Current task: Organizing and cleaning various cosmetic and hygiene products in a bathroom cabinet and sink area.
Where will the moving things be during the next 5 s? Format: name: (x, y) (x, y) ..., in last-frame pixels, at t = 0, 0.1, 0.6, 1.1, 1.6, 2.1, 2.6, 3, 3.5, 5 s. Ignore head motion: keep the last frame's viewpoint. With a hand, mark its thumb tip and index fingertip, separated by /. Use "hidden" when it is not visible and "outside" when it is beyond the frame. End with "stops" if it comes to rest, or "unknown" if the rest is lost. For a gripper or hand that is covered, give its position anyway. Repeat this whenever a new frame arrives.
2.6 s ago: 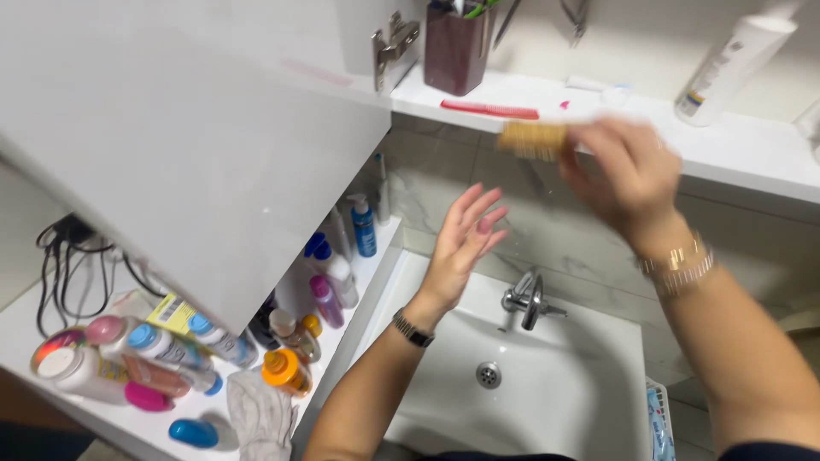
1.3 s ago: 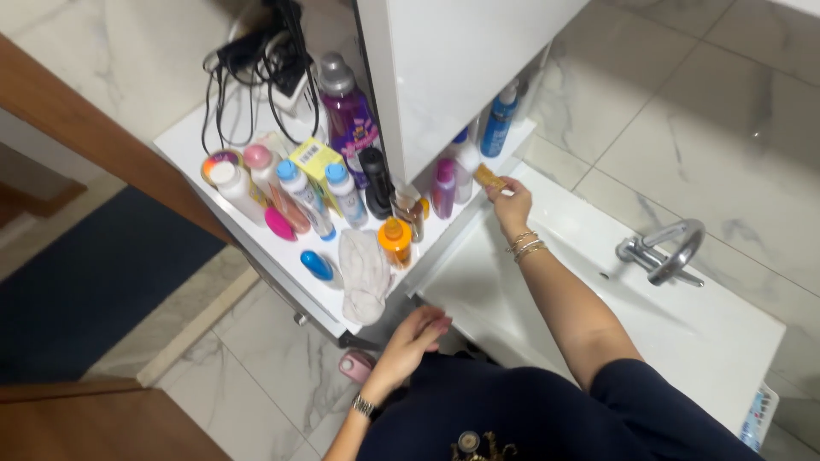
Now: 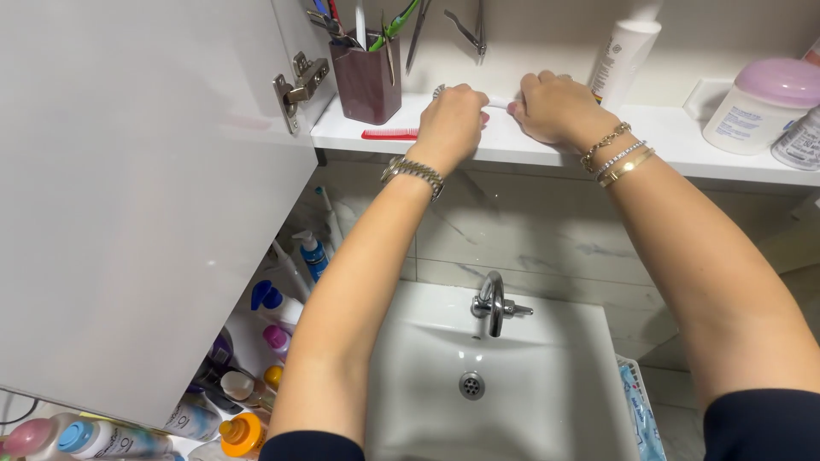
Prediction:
small white tube: (501, 104) (502, 106) (516, 107) (315, 343) (281, 309) (258, 287) hidden hidden hidden hidden
white cream jar: (748, 123) (748, 123) (748, 123) (748, 123) (748, 123) (748, 123) (748, 123) (748, 123) (748, 123) (376, 413)
pink round jar lid: (780, 81) (780, 81) (780, 81) (780, 81) (780, 81) (780, 81) (780, 81) (780, 81) (780, 81) (403, 363)
small white bottle with white cap: (802, 141) (802, 141) (802, 141) (802, 141) (802, 141) (802, 141) (802, 141) (802, 141) (802, 141) outside
left hand: (483, 114)/(484, 107) (486, 117)/(483, 114) (473, 192)/(468, 184) outside/(365, 460) outside outside (197, 443)/(202, 444) (159, 445)/(165, 434) (404, 349)/(414, 327) outside
right hand: (513, 106)/(530, 95) (513, 107)/(532, 101) (529, 104)/(549, 99) (323, 329)/(338, 329) (243, 336)/(242, 323) (253, 335)/(259, 328) (224, 310)/(236, 309) (216, 341)/(205, 326) (603, 194)/(612, 177) (394, 419)/(371, 342)

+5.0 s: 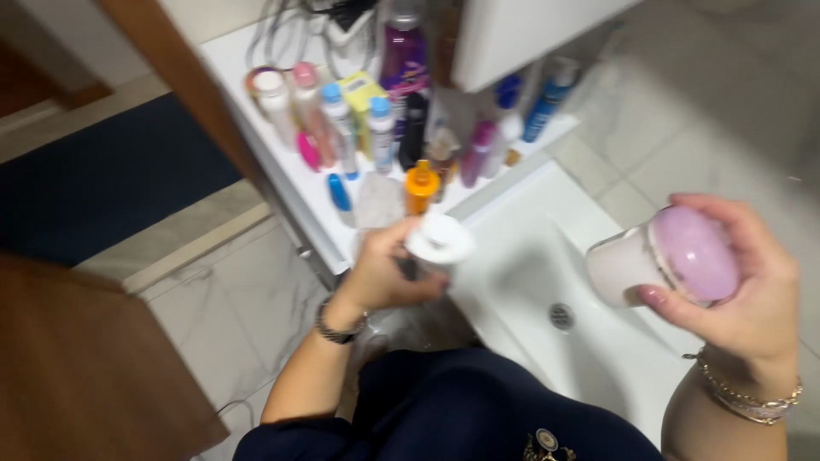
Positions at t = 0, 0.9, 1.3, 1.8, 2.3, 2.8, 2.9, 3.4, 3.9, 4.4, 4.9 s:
white cream jar: (630, 265) (356, 171) (434, 199) (580, 303) (609, 301) (613, 282) (599, 279) (587, 278) (590, 277) stops
pink round jar lid: (694, 252) (380, 155) (459, 191) (607, 314) (632, 306) (632, 284) (616, 284) (603, 284) (604, 282) (605, 284) (609, 287)
small white bottle with white cap: (434, 251) (329, 137) stops
left hand: (444, 278)/(446, 225) (345, 201)/(318, 141) (443, 244)/(431, 178) (584, 312)/(571, 291) (599, 329)/(607, 290) (598, 302)/(606, 269) (593, 299)/(599, 267) (576, 296)/(580, 267) (569, 295)/(582, 267) stops
right hand: (649, 285)/(694, 208) (377, 191)/(393, 149) (489, 199)/(468, 186) (620, 314)/(603, 302) (628, 318)/(644, 318) (646, 292)/(627, 293) (621, 281)/(602, 283) (600, 281)/(589, 273) (604, 277)/(589, 273) (601, 286)/(590, 283) (605, 283)/(595, 282)

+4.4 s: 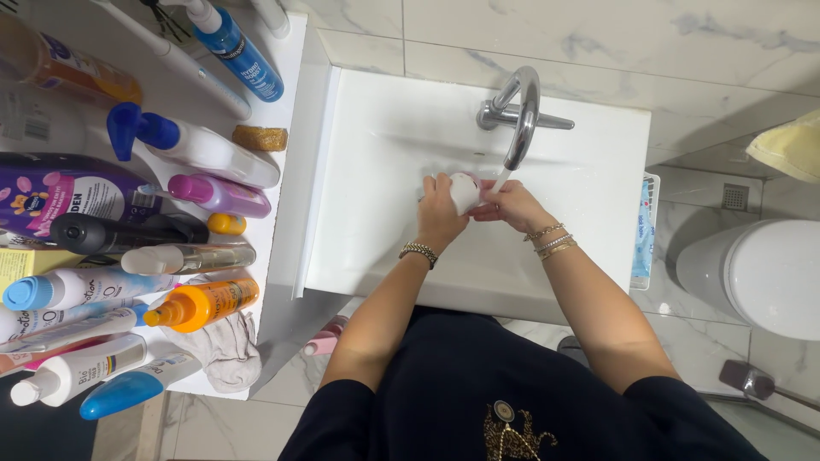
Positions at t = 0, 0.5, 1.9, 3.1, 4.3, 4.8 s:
white cream jar: (463, 192) (467, 192) (471, 188) (569, 213) (572, 222) (618, 158)
pink round jar lid: (480, 190) (485, 190) (489, 173) (579, 218) (637, 211) (667, 249)
left hand: (465, 214)/(451, 183) (467, 214)/(455, 182) (480, 210)/(458, 177) (548, 241)/(555, 198) (559, 250)/(549, 203) (612, 187)/(595, 146)
right hand: (480, 189)/(471, 187) (480, 184)/(474, 184) (491, 182)/(478, 164) (575, 240)/(566, 202) (671, 206)/(636, 180) (711, 257)/(683, 218)

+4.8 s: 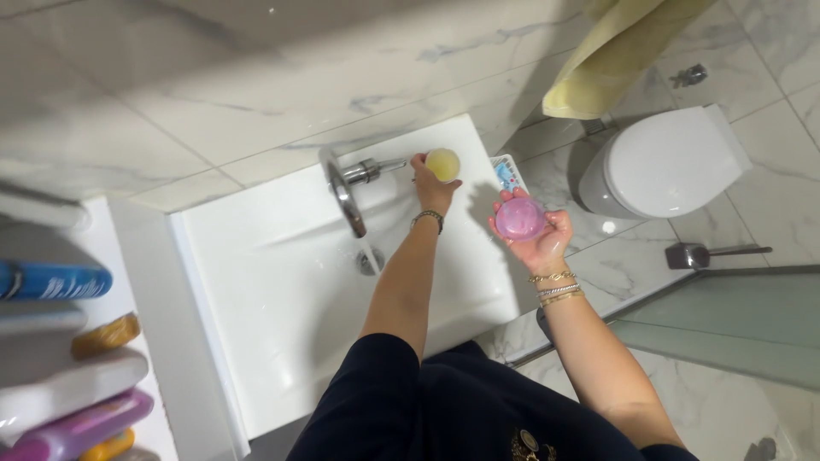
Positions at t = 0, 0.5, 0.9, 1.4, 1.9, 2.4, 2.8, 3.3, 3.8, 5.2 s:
pink round jar lid: (519, 219) (453, 226) (411, 232) (382, 243) (385, 240) (405, 252) (395, 249) (394, 251) (408, 245) (387, 265)
left hand: (461, 181)/(427, 157) (456, 240)/(458, 243) (405, 233)/(410, 234) (383, 239)/(389, 246) (387, 239)/(389, 239) (396, 231)/(403, 228) (384, 226)/(386, 223) (388, 236)/(386, 238) (399, 240)/(400, 227) (385, 245)/(385, 245)
right hand: (549, 209)/(515, 186) (473, 213)/(450, 204) (421, 222)/(396, 210) (388, 228)/(375, 217) (392, 227)/(377, 216) (404, 213)/(389, 225) (391, 220)/(375, 234) (392, 224)/(381, 245) (408, 218)/(398, 233) (365, 236)/(368, 246)

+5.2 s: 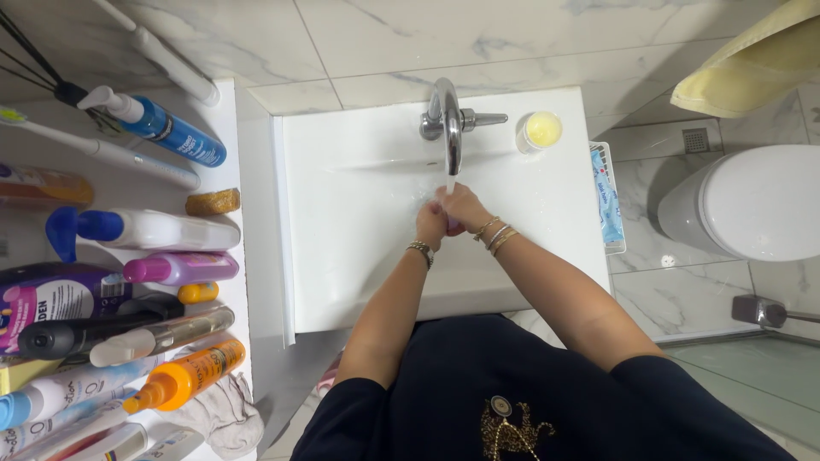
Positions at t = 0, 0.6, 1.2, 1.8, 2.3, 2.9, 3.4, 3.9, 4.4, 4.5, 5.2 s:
white cream jar: (539, 132) (539, 132) (539, 132) (539, 132) (543, 150) (499, 191) (494, 201) (503, 201) (488, 195) (488, 197) (510, 211)
pink round jar lid: (451, 220) (452, 221) (440, 236) (536, 230) (561, 230) (568, 234) stops
left hand: (448, 205)/(448, 206) (439, 191)/(454, 189) (439, 218)/(438, 217) (524, 174)/(504, 140) (539, 176)/(532, 136) (511, 209)/(485, 171) (509, 213)/(497, 187) (487, 192)/(501, 180) (516, 208)/(490, 184) (514, 210)/(493, 186) (507, 214)/(514, 190)
right hand: (439, 186)/(437, 197) (448, 190)/(454, 197) (459, 205)/(461, 172) (524, 249)/(548, 208) (535, 230)/(573, 194) (500, 217)/(490, 185) (496, 235)/(482, 198) (499, 232)/(488, 194) (467, 227)/(496, 183) (473, 229)/(496, 181) (531, 227)/(488, 199)

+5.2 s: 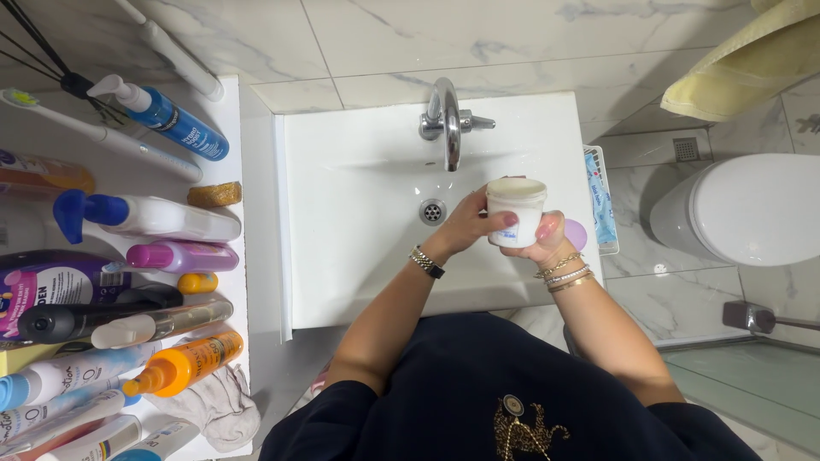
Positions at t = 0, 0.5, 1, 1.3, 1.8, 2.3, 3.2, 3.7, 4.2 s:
white cream jar: (515, 211) (492, 184) (511, 198) (504, 210) (460, 244) (433, 246) (422, 266) (447, 266) (445, 261)
blue wet wipes pack: (600, 200) (600, 200) (600, 200) (600, 200) (600, 200) (600, 200) (600, 200) (647, 175) (477, 225)
left hand: (511, 215)/(517, 191) (517, 201)/(476, 168) (517, 206)/(494, 181) (487, 202)/(491, 195) (467, 254)/(468, 230) (438, 262)/(431, 228) (449, 279)/(412, 253) (463, 292)/(433, 247) (462, 308)/(457, 229)
right hand: (535, 228)/(492, 200) (512, 198)/(487, 184) (499, 230)/(492, 186) (509, 240)/(484, 201) (492, 251)/(495, 237) (495, 236)/(493, 219) (579, 211)/(583, 206) (675, 170)/(679, 172) (511, 215)/(501, 220)

